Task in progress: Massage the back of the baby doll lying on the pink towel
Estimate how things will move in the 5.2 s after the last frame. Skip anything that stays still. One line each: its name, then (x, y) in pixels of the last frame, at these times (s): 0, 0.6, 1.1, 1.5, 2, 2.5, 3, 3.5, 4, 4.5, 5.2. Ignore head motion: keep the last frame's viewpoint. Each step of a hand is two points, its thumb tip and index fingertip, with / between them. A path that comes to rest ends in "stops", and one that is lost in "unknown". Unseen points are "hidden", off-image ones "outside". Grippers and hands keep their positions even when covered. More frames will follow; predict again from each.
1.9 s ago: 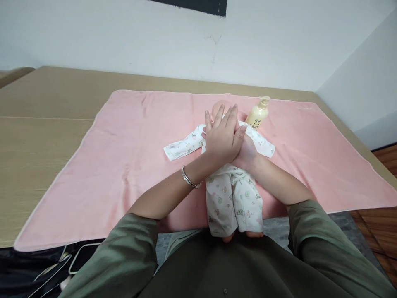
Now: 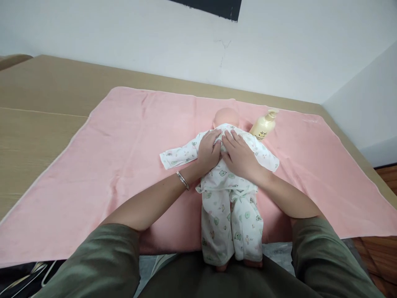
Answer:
left hand: (218, 140)/(223, 133) (216, 142)/(220, 131) (217, 143)/(220, 132) (222, 139)/(222, 130) (223, 141)/(221, 131) (223, 142)/(220, 136) (222, 142)/(221, 135) (221, 142)/(221, 137) (224, 143)/(223, 140) (222, 141)/(219, 134) (226, 145)/(222, 139)
right hand: (222, 150)/(222, 135) (229, 141)/(228, 130) (229, 141)/(229, 130) (231, 146)/(232, 136) (230, 145)/(233, 140) (230, 147)/(234, 142) (228, 151)/(234, 143) (227, 153)/(230, 136) (229, 143)/(231, 133) stops

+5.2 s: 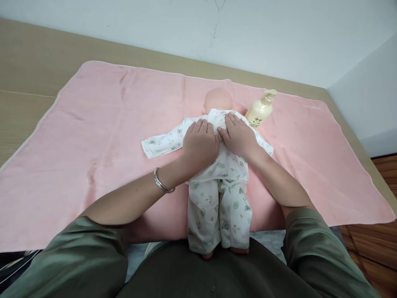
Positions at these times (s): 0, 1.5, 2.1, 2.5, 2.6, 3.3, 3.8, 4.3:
left hand: (216, 133)/(212, 126) (212, 126)/(213, 118) (213, 129)/(213, 117) (211, 128)/(211, 118) (212, 129)/(212, 119) (212, 129)/(213, 119) (212, 125)/(214, 115) (213, 122)/(215, 113)
right hand: (220, 129)/(225, 118) (219, 135)/(215, 124) (219, 128)/(222, 117) (219, 130)/(217, 114) (219, 131)/(216, 116) (220, 130)/(217, 114) (215, 128)/(212, 117) (225, 109)/(224, 100)

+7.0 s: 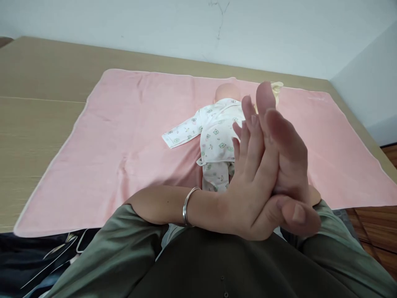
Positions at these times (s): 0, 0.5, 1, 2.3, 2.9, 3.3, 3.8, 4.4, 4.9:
right hand: (231, 220)/(246, 123) (289, 160)/(285, 101) unknown

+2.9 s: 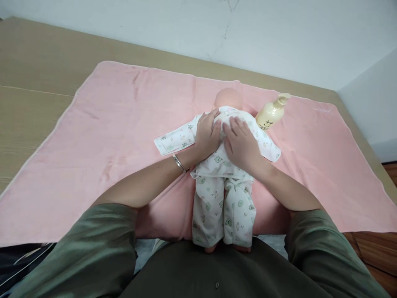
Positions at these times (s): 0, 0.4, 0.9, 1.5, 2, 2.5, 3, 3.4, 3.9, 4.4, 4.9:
left hand: (220, 118)/(222, 112) (219, 120)/(221, 113) (220, 121)/(223, 115) (220, 122)/(223, 117) (220, 123)/(224, 115) (225, 129)/(224, 116) (227, 131)/(228, 119) (230, 137)/(231, 123) (226, 128)/(228, 117) (224, 126)/(227, 115) (225, 127)/(223, 114)
right hand: (226, 136)/(224, 122) (229, 128)/(235, 115) (226, 131)/(223, 115) (224, 131)/(225, 117) (224, 130)/(229, 114) (232, 128)/(236, 117) (232, 126)/(238, 115) (235, 129)/(231, 122) (232, 130)/(228, 119) (230, 132)/(229, 119) (231, 132)/(232, 120)

